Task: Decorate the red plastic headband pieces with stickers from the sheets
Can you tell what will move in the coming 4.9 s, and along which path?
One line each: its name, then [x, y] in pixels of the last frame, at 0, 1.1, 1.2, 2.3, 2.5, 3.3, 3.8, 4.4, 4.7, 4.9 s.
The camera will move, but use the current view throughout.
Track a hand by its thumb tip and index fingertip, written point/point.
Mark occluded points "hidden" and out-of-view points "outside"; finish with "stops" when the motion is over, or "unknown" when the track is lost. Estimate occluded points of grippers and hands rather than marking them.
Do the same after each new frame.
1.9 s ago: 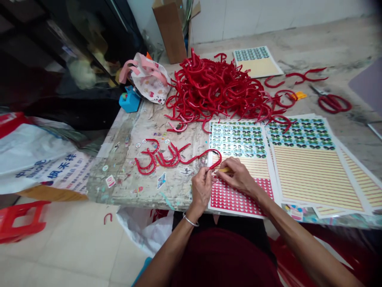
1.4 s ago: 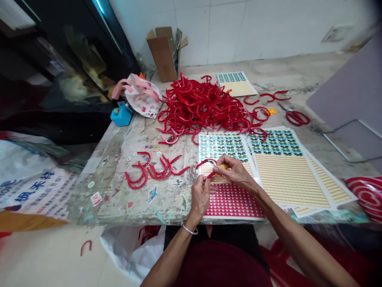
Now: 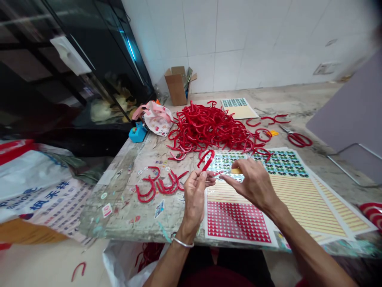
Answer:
red plastic headband piece: [211, 152] [217, 174] [217, 175] [217, 178] [218, 177] [217, 176] [216, 179] [220, 183] [224, 187] [224, 186]
red polka-dot sticker strip: [220, 175] [229, 171] [227, 173] [224, 175] [224, 175] [240, 174] [228, 173] [238, 171] [242, 175] [241, 176]
small yellow craft knife: [236, 171] [228, 197] stops
left hand: [206, 173]/[209, 174] [216, 186]/[219, 187] [217, 187]/[221, 189] [219, 188]/[223, 189] [220, 188]/[224, 188] [218, 186]/[223, 192] [217, 188]/[221, 193] [218, 195]/[222, 200] [227, 195]/[233, 199] [229, 194]/[232, 202]
right hand: [223, 179]/[233, 176] [226, 178]/[229, 182] [224, 180]/[226, 182] [222, 180]/[224, 183] [222, 181]/[225, 184] [224, 182]/[220, 180] [224, 179]/[221, 178] [229, 182]/[227, 183] [228, 190]/[226, 192] [228, 192]/[224, 189]

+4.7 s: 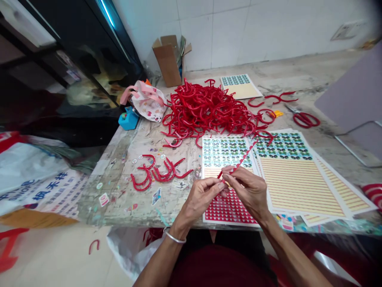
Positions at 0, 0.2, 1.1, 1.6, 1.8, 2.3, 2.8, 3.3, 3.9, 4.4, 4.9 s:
red plastic headband piece: [221, 175] [221, 174] [221, 178] [223, 183] [222, 184] [224, 186] [223, 183] [224, 181] [223, 181] [223, 183] [222, 189]
red polka-dot sticker strip: [241, 161] [241, 162] [229, 176] [228, 171] [223, 183] [225, 186] [224, 183] [224, 180] [223, 181] [226, 183] [223, 189]
left hand: [224, 184]/[231, 188] [226, 183]/[230, 190] [224, 186]/[227, 193] [225, 193]/[230, 196] [222, 188]/[226, 198] [227, 190]/[230, 200] [225, 193]/[229, 202] [225, 191]/[230, 184] [222, 189]/[227, 188] [222, 197]/[228, 204] [220, 202]/[226, 212]
right hand: [226, 178]/[223, 180] [226, 180]/[222, 177] [224, 181]/[220, 175] [226, 175]/[222, 172] [224, 181]/[221, 180] [226, 181]/[220, 179] [229, 182]/[224, 178] [231, 187]/[224, 181] [228, 176]/[227, 165] [225, 183]/[225, 176] [224, 174]/[223, 183]

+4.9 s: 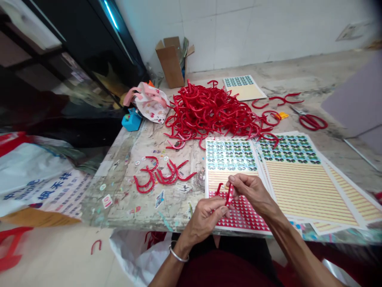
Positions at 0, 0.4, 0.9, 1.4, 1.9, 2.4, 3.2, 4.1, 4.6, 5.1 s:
red plastic headband piece: [227, 193] [190, 169] [160, 175] [158, 185] stops
red plastic headband piece: [201, 144] [201, 144] [197, 142] [215, 157] [237, 166] [214, 165] [210, 170] stops
red polka-dot sticker strip: [229, 193] [191, 169] [161, 175] hidden hidden hidden hidden hidden hidden hidden
small yellow craft knife: [228, 187] [228, 187] [228, 187] [228, 187] [228, 187] [227, 188] [214, 189] [237, 171] [219, 188] [220, 186]
small bunch of red headband pieces: [162, 175] [162, 175] [143, 177] stops
left hand: [226, 207]/[232, 217] [189, 180]/[194, 172] [160, 182]/[163, 181] [185, 167]/[190, 164] [220, 182]/[226, 180] [208, 185]/[211, 186] [206, 189]/[208, 189] stops
right hand: [230, 178]/[228, 187] [216, 169]/[213, 172] [196, 145]/[196, 146] [217, 153]/[215, 159] [237, 159]/[233, 163] [231, 190]/[228, 188] [217, 188]/[215, 189] [227, 174]/[230, 174] [217, 191]/[219, 190] [217, 190]/[219, 189]

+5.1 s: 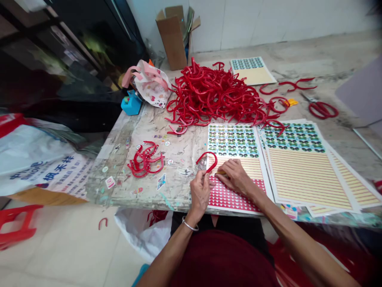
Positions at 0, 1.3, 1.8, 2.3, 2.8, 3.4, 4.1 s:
red plastic headband piece: [214, 155] [214, 155] [214, 155] [219, 156] [215, 158] [261, 158] [238, 140]
red polka-dot sticker strip: [252, 180] [252, 180] [218, 176] [265, 150] [264, 147] [243, 184] [241, 159]
small yellow craft knife: [221, 171] [219, 172] [222, 172] [274, 132] [282, 150] [271, 183] [251, 176]
left hand: [209, 174]/[210, 174] [209, 174]/[210, 174] [209, 174]/[210, 174] [211, 177]/[214, 175] [209, 174]/[212, 175] [241, 190]/[244, 186] [231, 158]/[232, 158]
right hand: [218, 175]/[220, 174] [217, 175]/[218, 176] [217, 174]/[220, 174] [270, 126]/[269, 133] [266, 147]/[270, 148] [249, 188]/[251, 184] [242, 173]/[238, 173]

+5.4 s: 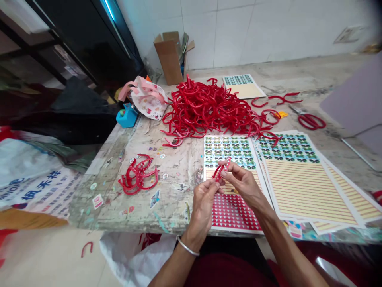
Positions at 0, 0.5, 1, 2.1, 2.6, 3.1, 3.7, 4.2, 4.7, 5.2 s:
red plastic headband piece: [219, 170] [220, 170] [220, 171] [221, 172] [222, 171] [225, 169] [222, 173] [223, 177] [226, 182] [226, 182]
red polka-dot sticker strip: [227, 166] [227, 165] [228, 167] [227, 166] [228, 168] [239, 169] [242, 164] [239, 160] [243, 163] [237, 168]
left hand: [221, 182]/[225, 183] [223, 182]/[226, 181] [224, 181]/[228, 183] [223, 182]/[227, 183] [224, 183]/[227, 182] [224, 179]/[227, 186] [223, 181]/[226, 186] [220, 186]/[225, 193] [231, 186]/[234, 193] [230, 192]/[233, 195]
right hand: [224, 173]/[225, 179] [223, 172]/[225, 177] [224, 172]/[226, 176] [223, 174]/[226, 177] [224, 174]/[226, 178] [230, 173]/[227, 175] [229, 173]/[226, 170] [232, 170]/[228, 171] [229, 183]/[225, 179] [232, 176]/[228, 175]

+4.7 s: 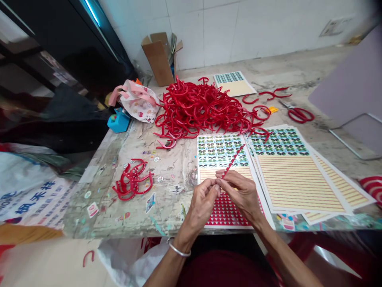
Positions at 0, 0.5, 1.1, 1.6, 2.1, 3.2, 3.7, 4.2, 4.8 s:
red plastic headband piece: [217, 182] [218, 181] [219, 176] [221, 176] [221, 185] [222, 187] [222, 184] [222, 189] [187, 175]
red polka-dot sticker strip: [233, 162] [228, 166] [236, 176] [236, 168] [232, 174] [227, 179] [225, 180] [224, 189] [188, 175]
left hand: [222, 185]/[225, 192] [221, 191]/[225, 194] [219, 190]/[223, 188] [221, 191]/[225, 189] [221, 195]/[226, 197] [221, 195]/[227, 193] [221, 197]/[226, 195] [220, 204]/[226, 204] [185, 189]/[192, 184]
right hand: [220, 182]/[216, 179] [223, 175]/[220, 174] [231, 180]/[227, 182] [229, 175]/[226, 176] [226, 182]/[222, 180] [225, 179]/[220, 175] [223, 191]/[222, 172] [225, 189]/[222, 174] [193, 158]/[190, 159]

